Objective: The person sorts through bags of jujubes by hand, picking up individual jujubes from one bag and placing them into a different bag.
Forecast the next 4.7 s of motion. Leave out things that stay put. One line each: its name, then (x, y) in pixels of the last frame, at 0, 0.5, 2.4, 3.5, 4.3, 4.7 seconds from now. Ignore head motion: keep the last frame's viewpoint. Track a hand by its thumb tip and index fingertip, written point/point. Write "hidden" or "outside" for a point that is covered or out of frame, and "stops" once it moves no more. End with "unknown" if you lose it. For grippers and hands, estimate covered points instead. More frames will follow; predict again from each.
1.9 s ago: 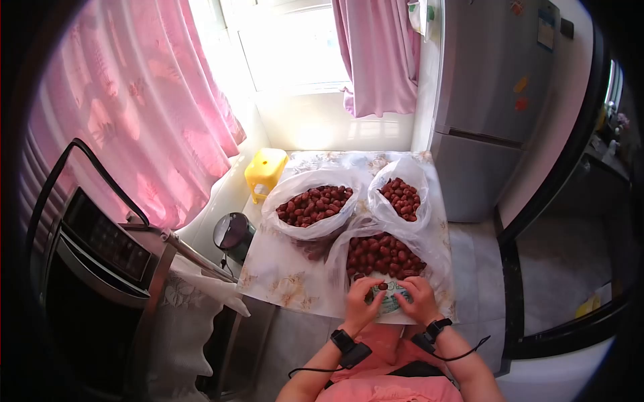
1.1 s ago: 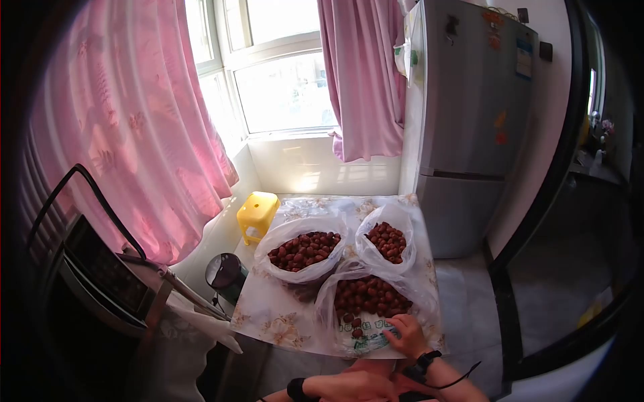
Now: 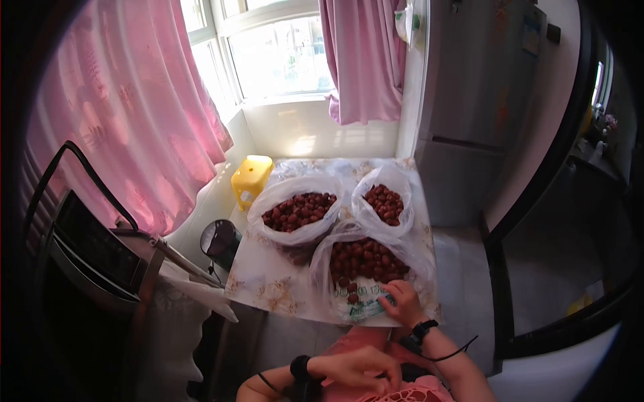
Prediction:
dark red jujube: (352, 298) (352, 298) (341, 283) (295, 225) hidden hidden
left hand: (385, 393)/(395, 385) (355, 305)/(354, 296) (340, 288)/(339, 275) (303, 233)/(290, 223) (308, 283)/(302, 278) (311, 282)/(307, 279)
right hand: (382, 299)/(384, 287) (382, 298)/(384, 287) (381, 298)/(385, 287) (383, 297)/(386, 287) (439, 296)/(441, 293) (441, 301)/(443, 300)

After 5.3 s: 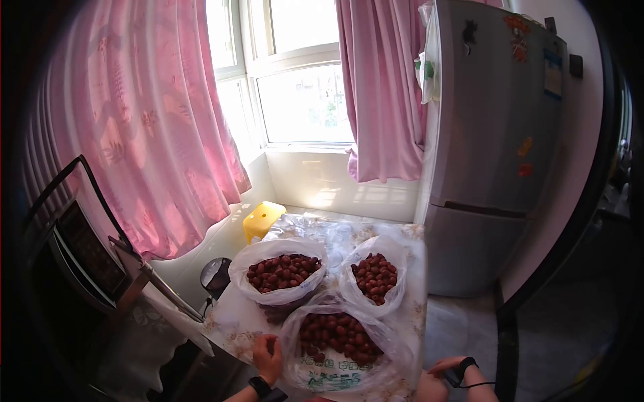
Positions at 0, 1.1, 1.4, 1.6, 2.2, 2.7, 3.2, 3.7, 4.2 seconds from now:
left hand: (278, 342)/(275, 340) (278, 342)/(275, 340) (278, 342)/(276, 341) (278, 342)/(275, 341) (277, 341)/(274, 341) (281, 349)/(278, 344) (318, 361)/(318, 353) (320, 365)/(319, 356) (311, 359)/(313, 352)
right hand: (427, 373)/(431, 376) (428, 366)/(428, 373) (429, 367)/(429, 372) (424, 369)/(425, 375) (452, 353)/(454, 355) (364, 366)/(367, 366) (340, 371)/(344, 370) stops

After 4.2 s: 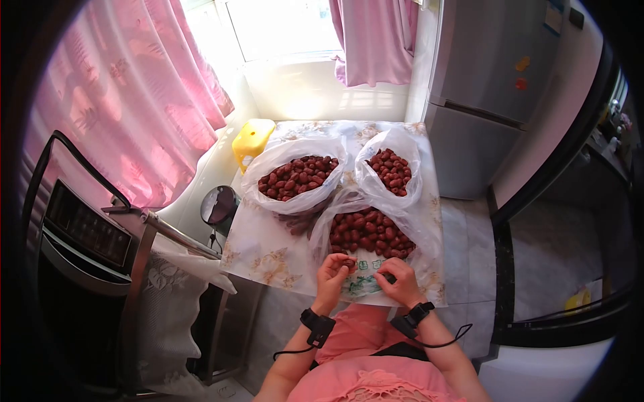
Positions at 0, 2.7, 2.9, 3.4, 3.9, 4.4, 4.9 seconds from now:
dark red jujube: (349, 263) hidden (348, 261) (348, 261) (340, 253) hidden hidden

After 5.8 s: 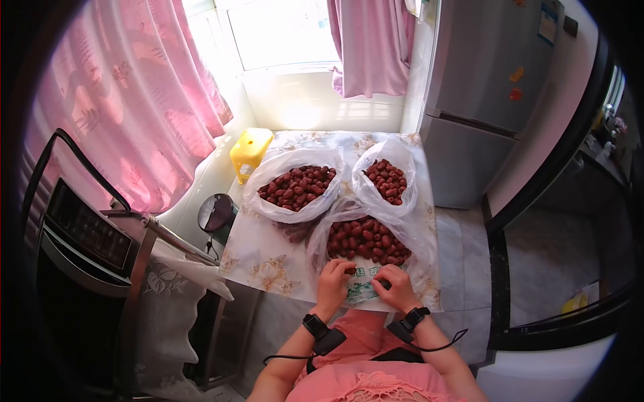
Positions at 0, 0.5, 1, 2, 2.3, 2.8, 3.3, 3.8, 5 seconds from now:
dark red jujube: (350, 270) (359, 278) (362, 279) (359, 281) (362, 282) (298, 220) hidden hidden hidden
dark red jujube: hidden hidden hidden hidden hidden hidden hidden (345, 266) (368, 276)
left hand: (348, 278)/(352, 265) (359, 283)/(359, 274) (362, 284)/(362, 275) (359, 286)/(360, 274) (364, 287)/(361, 274) (303, 223)/(296, 217) (343, 267)/(345, 260) (344, 273)/(342, 263) (366, 283)/(367, 273)

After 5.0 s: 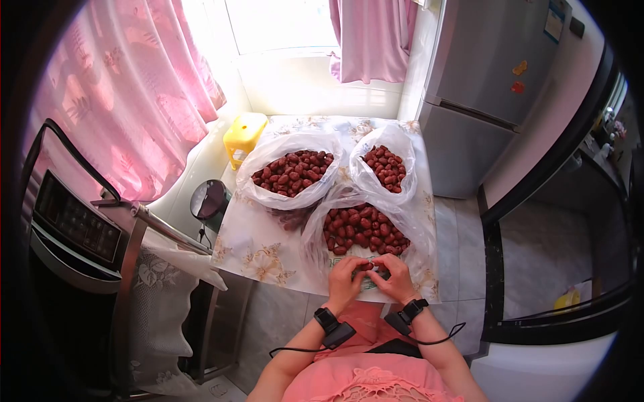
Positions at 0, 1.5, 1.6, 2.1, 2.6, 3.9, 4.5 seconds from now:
dark red jujube: (366, 266) (355, 262) (348, 259) (353, 264) (359, 269) stops
left hand: (364, 273)/(365, 263) (356, 262)/(355, 255) (348, 259)/(348, 250) (355, 269)/(350, 258) (359, 274)/(355, 263) stops
right hand: (370, 272)/(375, 263) (372, 269)/(375, 265) (371, 269)/(374, 265) (365, 269)/(367, 260) (364, 275)/(360, 266) (364, 271)/(362, 271) (366, 270)/(363, 271)

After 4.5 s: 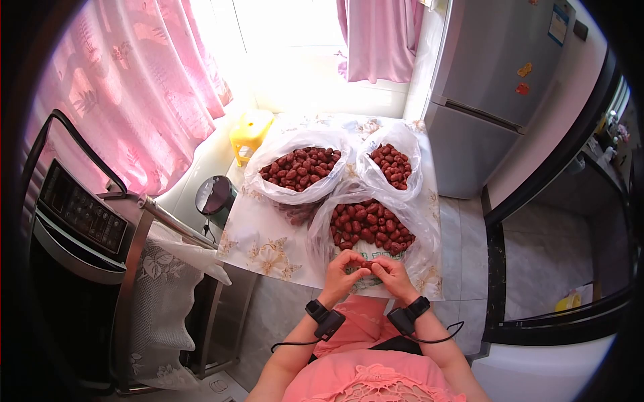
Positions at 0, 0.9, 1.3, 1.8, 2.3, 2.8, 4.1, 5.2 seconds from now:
left hand: (368, 270)/(362, 261) (287, 179)/(273, 163) (349, 257)/(350, 244) (361, 265)/(359, 255) (364, 272)/(366, 262) (364, 274)/(368, 262) (361, 267)/(361, 257) (363, 267)/(361, 257)

